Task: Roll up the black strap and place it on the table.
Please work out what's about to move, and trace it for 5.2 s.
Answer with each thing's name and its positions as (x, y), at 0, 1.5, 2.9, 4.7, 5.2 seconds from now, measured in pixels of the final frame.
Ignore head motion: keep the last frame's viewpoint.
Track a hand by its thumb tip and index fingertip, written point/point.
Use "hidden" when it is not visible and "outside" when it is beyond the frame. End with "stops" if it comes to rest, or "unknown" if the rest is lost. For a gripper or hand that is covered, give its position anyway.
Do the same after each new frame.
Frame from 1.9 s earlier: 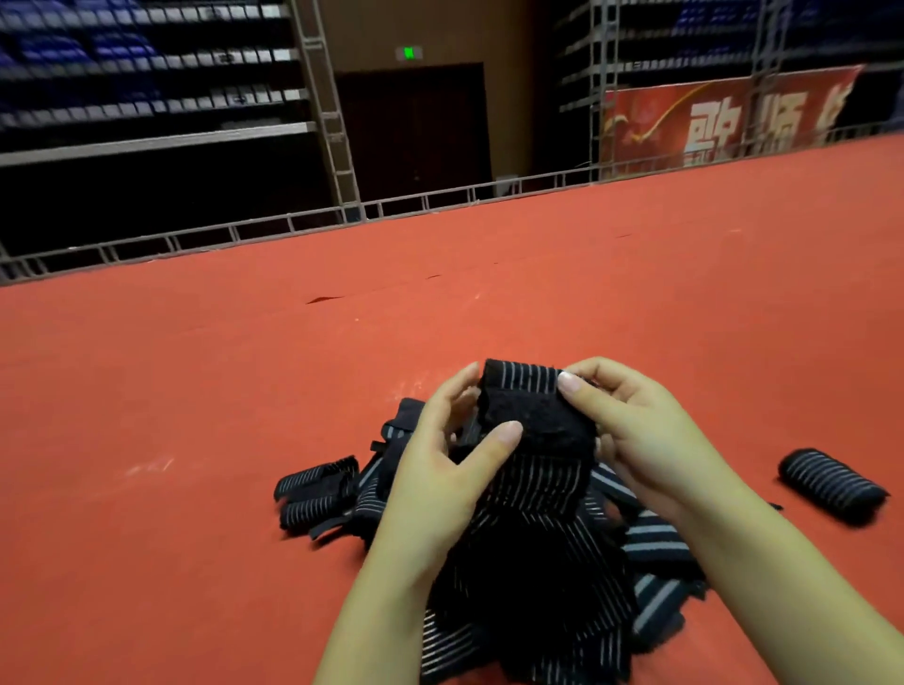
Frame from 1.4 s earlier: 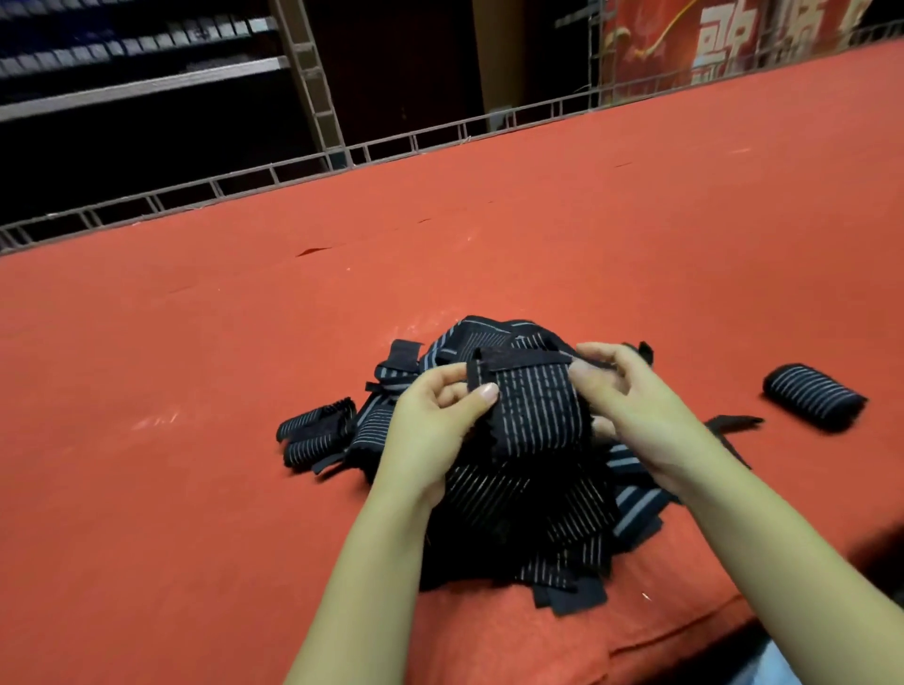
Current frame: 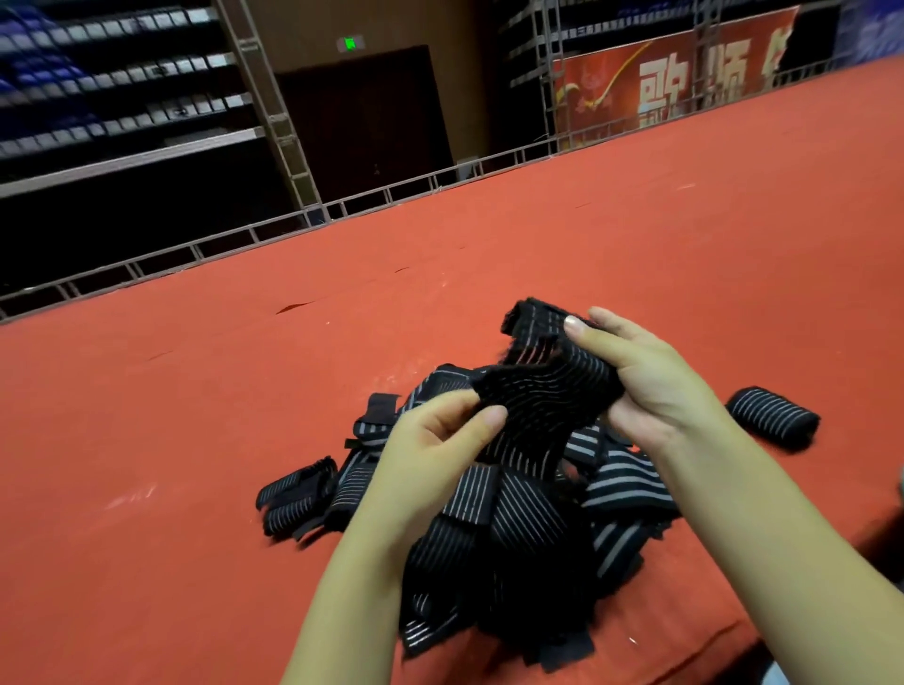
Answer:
black strap with thin white stripes: (544, 388) (488, 549) (434, 421) (436, 428) (444, 437)
left hand: (503, 412)/(504, 437) (435, 479)/(431, 442) (409, 433)/(397, 439) unknown
right hand: (560, 327)/(573, 310) (509, 413)/(493, 422) (475, 290)/(474, 289) (535, 453)/(539, 452) (548, 342)/(551, 289)

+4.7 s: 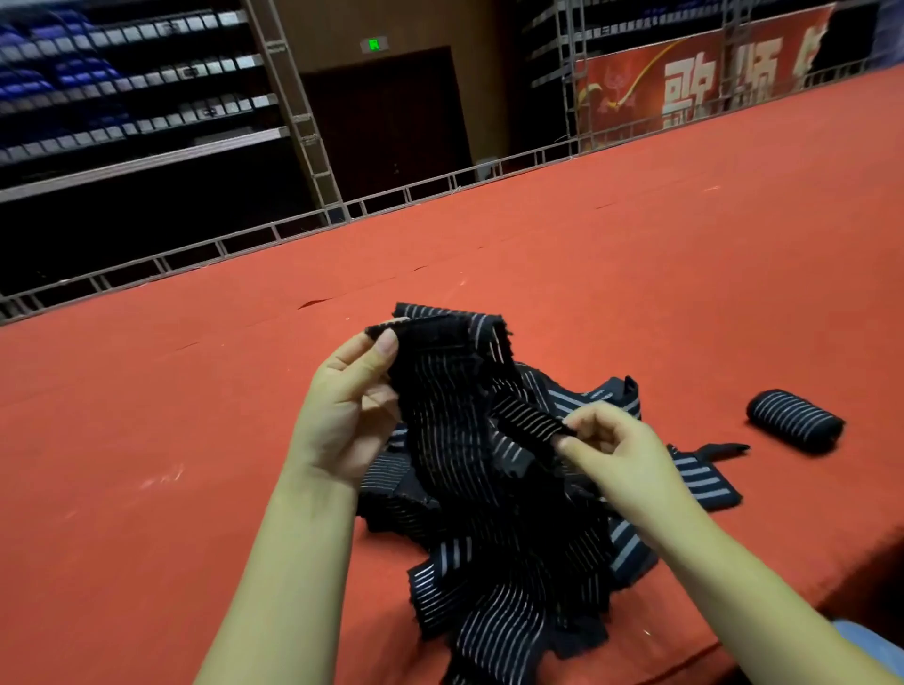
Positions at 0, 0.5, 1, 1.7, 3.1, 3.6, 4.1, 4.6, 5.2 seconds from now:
black strap with thin white stripes: (459, 417) (467, 425) (477, 435) (503, 447) (512, 473) (505, 468) (499, 468) (492, 468) (490, 436)
right hand: (555, 444)/(559, 442) (572, 334)/(577, 282) (544, 334)/(531, 336) (547, 322)/(562, 341) (557, 381)/(556, 381) (514, 404)/(516, 399) unknown

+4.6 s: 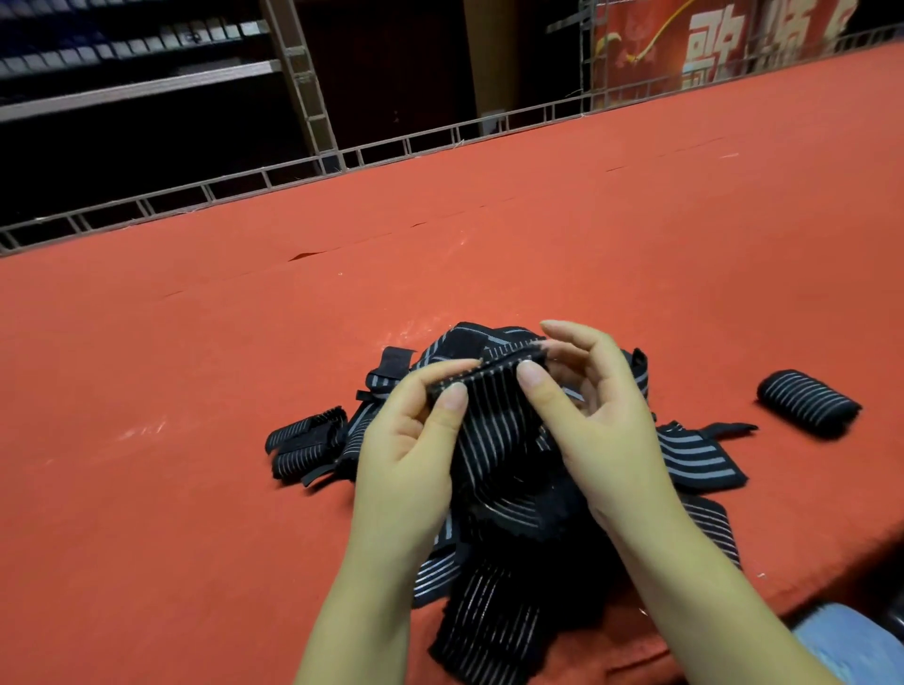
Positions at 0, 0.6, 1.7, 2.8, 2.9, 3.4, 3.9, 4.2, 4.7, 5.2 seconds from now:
black strap with thin white stripes: (500, 445) (500, 410) (457, 279) (493, 496) (490, 502) (493, 490) (495, 488) (497, 483) (488, 482) (478, 482)
left hand: (477, 383)/(482, 365) (467, 323)/(478, 313) (362, 36)/(382, 37) (437, 364)/(451, 365) (434, 369)/(450, 358) (427, 368)/(457, 369) (430, 392)/(457, 381) (436, 387)/(443, 369) (443, 383)/(481, 409) (429, 384)/(477, 420)
right hand: (515, 361)/(532, 330) (512, 296)/(516, 286) (459, 220)/(440, 206) (486, 368)/(466, 359) (493, 361)/(471, 361) (489, 383)/(474, 371) (504, 373)/(460, 363) (492, 393)/(471, 385) (493, 390)/(477, 371) (490, 406)/(465, 390)

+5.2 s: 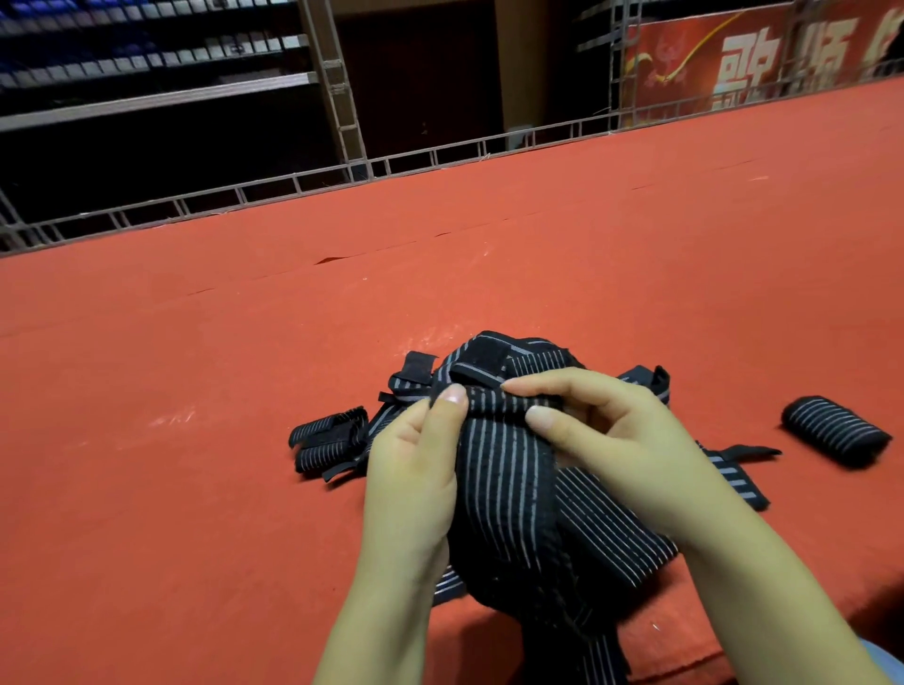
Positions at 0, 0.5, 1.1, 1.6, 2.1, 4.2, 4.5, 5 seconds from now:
black strap with thin white stripes: (506, 480) (543, 479) (543, 469) (530, 463) (537, 463) (557, 455) (544, 456) (527, 462)
left hand: (462, 385)/(508, 421) (499, 394)/(524, 394) (514, 373)/(515, 429) (488, 382)/(522, 410) (494, 395)/(542, 398) (520, 421)/(551, 413) (521, 419)/(535, 418) (495, 385)/(534, 408)
right hand: (520, 410)/(498, 393) (538, 400)/(520, 397) (531, 404)/(527, 383) (563, 392)/(506, 386) (551, 399)/(527, 380) (568, 373)/(547, 356) (543, 393)/(526, 361) (546, 417)/(514, 385)

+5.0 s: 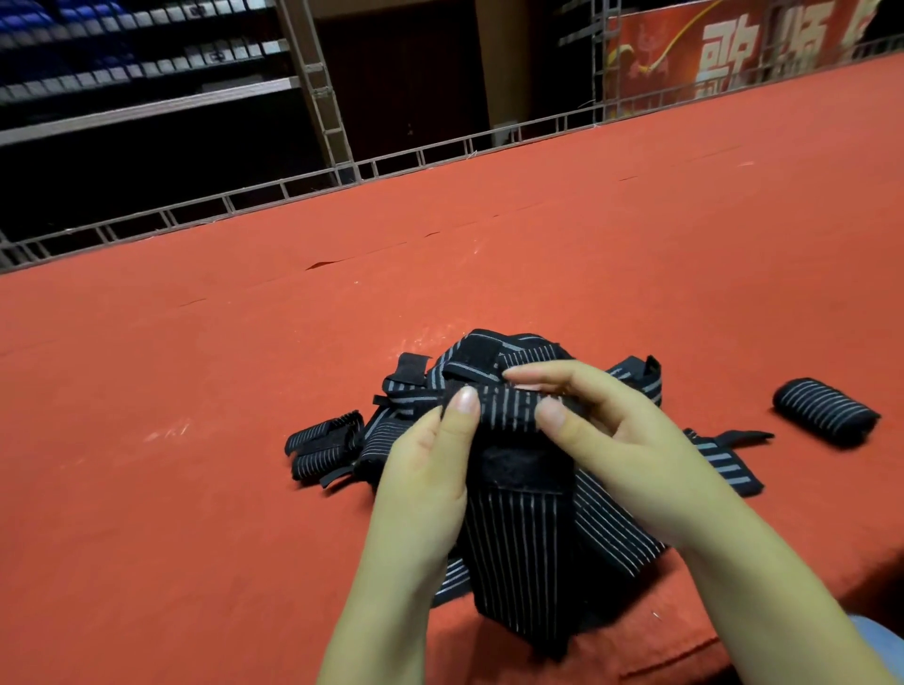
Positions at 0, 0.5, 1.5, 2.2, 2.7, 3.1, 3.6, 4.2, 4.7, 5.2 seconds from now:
black strap with thin white stripes: (517, 459) (528, 458) (531, 455) (523, 448) (542, 432) (539, 439) (522, 440) (531, 447) (529, 425) (530, 445)
left hand: (481, 383)/(522, 405) (503, 409)/(511, 366) (512, 419)/(518, 456) (505, 402)/(524, 417) (517, 419)/(527, 398) (518, 441)/(495, 364) (525, 430)/(504, 365) (505, 414)/(516, 408) (498, 417)/(495, 368) (530, 425)/(495, 369)
right hand: (532, 413)/(500, 382) (528, 396)/(512, 393) (526, 410)/(524, 380) (545, 411)/(517, 384) (572, 400)/(541, 366) (547, 419)/(531, 377) (539, 415)/(532, 389) (578, 378)/(517, 384) (547, 404)/(531, 372) (539, 435)/(514, 395)

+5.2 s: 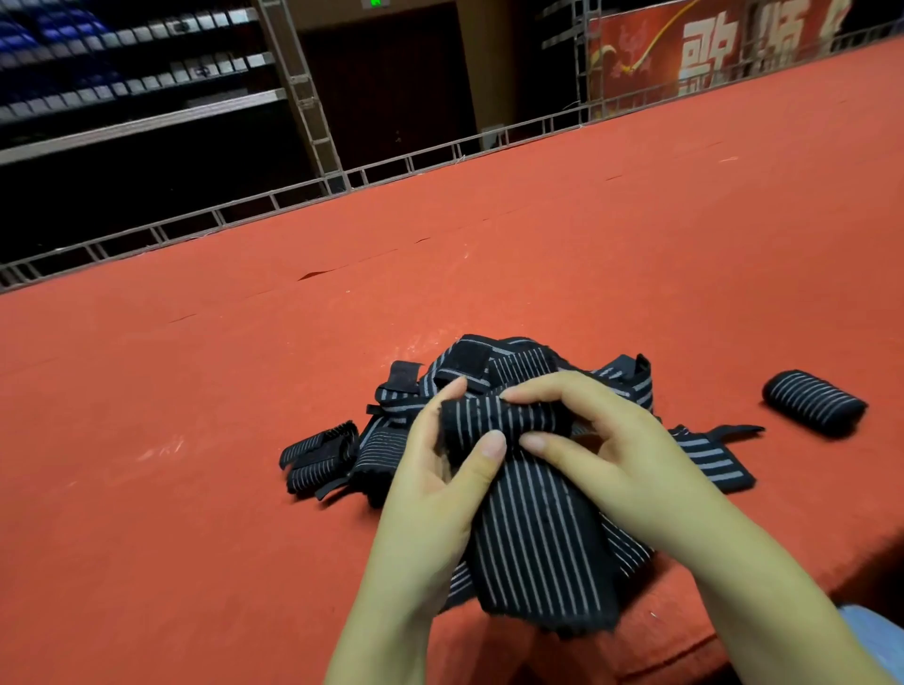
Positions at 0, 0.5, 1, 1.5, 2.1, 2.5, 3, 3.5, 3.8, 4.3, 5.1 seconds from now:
black strap with thin white stripes: (514, 452) (521, 450) (522, 434) (512, 445) (543, 463) (749, 406) (785, 417) stops
black strap with thin white stripes: hidden hidden hidden hidden (499, 415) (499, 415) (499, 415) (499, 415) (499, 415) (483, 425) (501, 498)
left hand: (515, 431)/(481, 376) (499, 427)/(503, 398) (490, 431)/(479, 360) (487, 420)/(500, 383) (511, 479)/(538, 411) (637, 430)/(641, 395) (695, 414)/(700, 399) (643, 413)/(652, 394) (509, 441)/(522, 424) (453, 457)/(456, 438) (491, 461)/(476, 472)
right hand: (524, 441)/(498, 402) (553, 379)/(507, 393) (538, 424)/(522, 384) (531, 463)/(509, 429) (565, 473)/(544, 427) (783, 422)/(794, 401) (802, 424)/(814, 410) (741, 410)/(750, 391) (579, 404)/(581, 388) (496, 423)/(496, 404) (557, 410)/(554, 395)

